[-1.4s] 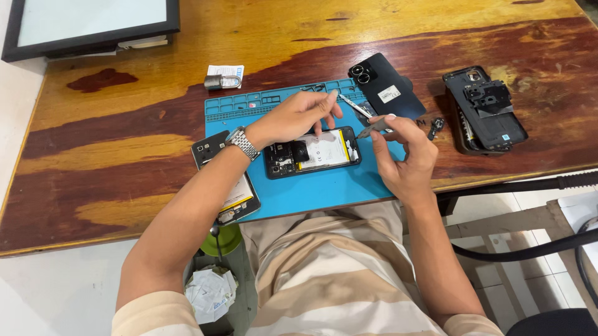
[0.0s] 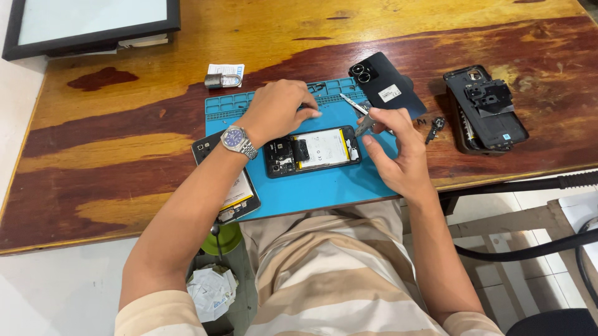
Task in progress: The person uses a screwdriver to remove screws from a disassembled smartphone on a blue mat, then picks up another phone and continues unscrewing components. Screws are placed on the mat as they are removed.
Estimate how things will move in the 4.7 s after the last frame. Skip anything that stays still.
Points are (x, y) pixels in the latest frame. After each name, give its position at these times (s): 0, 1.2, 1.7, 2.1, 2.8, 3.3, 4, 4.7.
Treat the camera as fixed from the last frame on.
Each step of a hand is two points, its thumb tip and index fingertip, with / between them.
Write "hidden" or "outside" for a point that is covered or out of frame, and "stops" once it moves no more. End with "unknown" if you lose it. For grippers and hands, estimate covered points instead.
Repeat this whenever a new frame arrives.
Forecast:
gray precision screwdriver: (364, 126) (383, 117) (381, 119) (373, 118) (373, 118) (374, 118) (379, 119) (380, 121)
left hand: (317, 115)/(312, 112) (321, 91)/(311, 98) (328, 87)/(327, 102) (332, 93)/(327, 111) (332, 95)/(329, 112) (334, 99)/(330, 113) (337, 100)/(335, 106) (321, 98)/(316, 98)
right hand: (365, 139)/(371, 111) (382, 123)/(415, 108) (387, 125)/(415, 123) (379, 127)/(401, 128) unknown

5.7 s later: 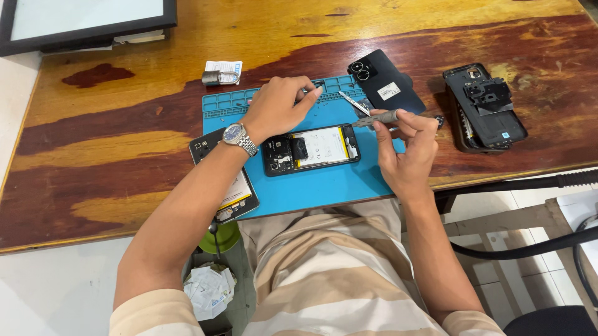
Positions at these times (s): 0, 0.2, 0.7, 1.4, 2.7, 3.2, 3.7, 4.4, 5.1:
gray precision screwdriver: (375, 119) (372, 119) (357, 110) (353, 99) (352, 100) (357, 98) (367, 100) (377, 100) (389, 95)
left hand: (319, 93)/(313, 95) (319, 93)/(313, 97) (319, 93)/(312, 97) (320, 95)/(316, 97) (314, 111)/(313, 97) (318, 115)/(312, 110) (319, 120)/(316, 112) (329, 100)/(318, 93) (327, 107)/(323, 100)
right hand: (376, 123)/(401, 115) (374, 123)/(399, 115) (357, 125)/(371, 96) (350, 115)/(362, 81) (345, 122)/(360, 82) (351, 111)/(367, 82) (357, 108)/(388, 80) (367, 106)/(404, 83) (390, 98)/(418, 82)

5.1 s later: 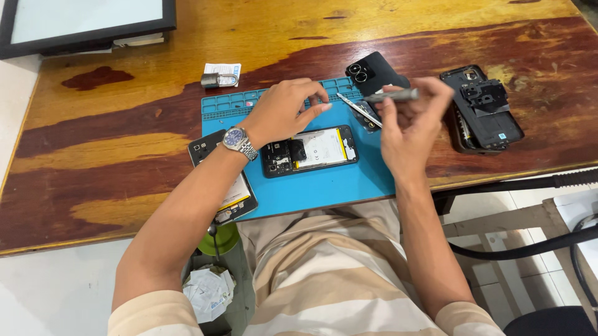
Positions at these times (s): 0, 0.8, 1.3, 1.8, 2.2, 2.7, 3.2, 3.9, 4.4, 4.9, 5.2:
gray precision screwdriver: (387, 96) (374, 102) (373, 103) (370, 103) (362, 110) (367, 108) (367, 109) (377, 105) stops
left hand: (326, 109)/(322, 101) (326, 110)/(322, 105) (328, 114)/(323, 107) (326, 122)/(321, 109) (325, 124)/(321, 110) (327, 125)/(332, 112) (329, 119)/(324, 115) (324, 98)/(320, 100) (329, 97)/(321, 101) (328, 96)/(328, 98) (326, 89)/(327, 103)
right hand: (388, 99)/(416, 84) (375, 106)/(384, 96) (373, 105)/(382, 96) (371, 105)/(380, 96) (362, 112)/(370, 104) (366, 110)/(375, 100) (370, 107)/(379, 100) (382, 102)/(393, 96) stops

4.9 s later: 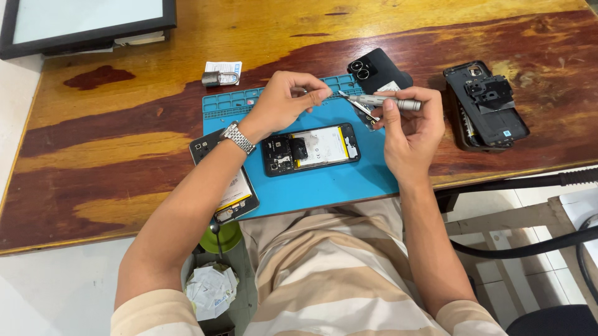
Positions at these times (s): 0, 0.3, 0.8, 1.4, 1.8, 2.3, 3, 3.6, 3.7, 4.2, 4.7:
gray precision screwdriver: (381, 101) (378, 102) (375, 105) (374, 105) (374, 105) (375, 106) (379, 106) (384, 112) (387, 112) (387, 111) (393, 108)
left hand: (330, 94)/(330, 96) (328, 86)/(329, 101) (330, 90)/(330, 106) (330, 88)/(329, 106) (331, 89)/(330, 106) (331, 89)/(329, 108) (337, 109)/(334, 118) (342, 136)/(340, 134) (334, 139)/(336, 133) (331, 144)/(328, 138) (336, 122)/(327, 117)
right hand: (388, 100)/(400, 94) (385, 102)/(397, 98) (379, 104)/(390, 100) (378, 106)/(390, 102) (378, 105)/(388, 101) (378, 106)/(389, 101) (380, 106)/(407, 90) (385, 106)/(408, 90) (391, 102)/(414, 88) (390, 101)/(415, 87) (399, 99)/(427, 88)

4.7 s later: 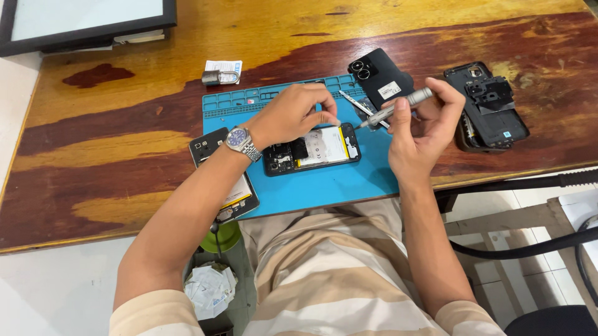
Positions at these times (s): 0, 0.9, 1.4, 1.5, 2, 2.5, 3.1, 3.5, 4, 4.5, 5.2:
gray precision screwdriver: (393, 108) (377, 107) (376, 107) (376, 106) (376, 108) (388, 111) (379, 118) (377, 122) (367, 129) (361, 132) (361, 135)
left hand: (336, 122)/(327, 117) (333, 90)/(323, 112) (334, 90)/(324, 112) (334, 90)/(324, 112) (335, 91)/(326, 112) (346, 113)/(335, 120) (353, 149)/(352, 147) (354, 151)/(353, 153) (355, 171)/(347, 159) (343, 151)/(346, 141) (324, 109)/(324, 102)
right hand: (399, 100)/(427, 88) (382, 109)/(414, 109) (379, 109)/(412, 104) (380, 109)/(412, 103) (379, 109)/(411, 108) (394, 103)/(420, 104) (381, 115)/(406, 97) (377, 115)/(397, 97) (366, 120)/(383, 103) (356, 141)/(366, 118) (356, 145)/(363, 120)

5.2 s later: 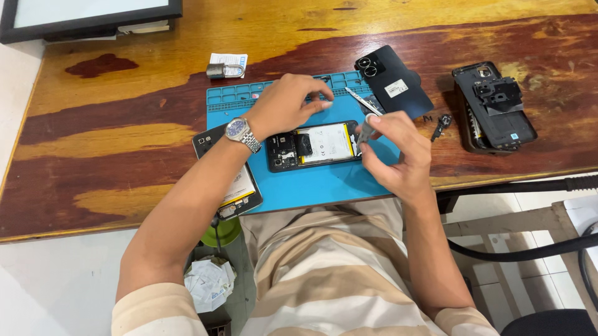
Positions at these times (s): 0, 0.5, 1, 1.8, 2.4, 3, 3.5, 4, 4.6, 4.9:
gray precision screwdriver: (365, 133) (372, 138) (371, 137) (365, 133) (367, 134) (374, 128) stops
left hand: (328, 106)/(328, 99) (330, 110)/(331, 103) (327, 111)/(327, 102) (329, 119)/(329, 96) (325, 109)/(322, 105) (325, 110)/(320, 101) (329, 109)/(323, 104) (325, 106)/(318, 102) (315, 92)/(311, 90) (321, 104)/(312, 102)
right hand: (360, 143)/(369, 117) (381, 141)/(385, 120) (375, 144)/(382, 118) (359, 152)/(371, 118) (358, 147)/(373, 120) (375, 131)/(389, 102) (374, 132)/(392, 102) (374, 133)/(393, 100) (370, 134)/(391, 101) (368, 134)/(390, 100)

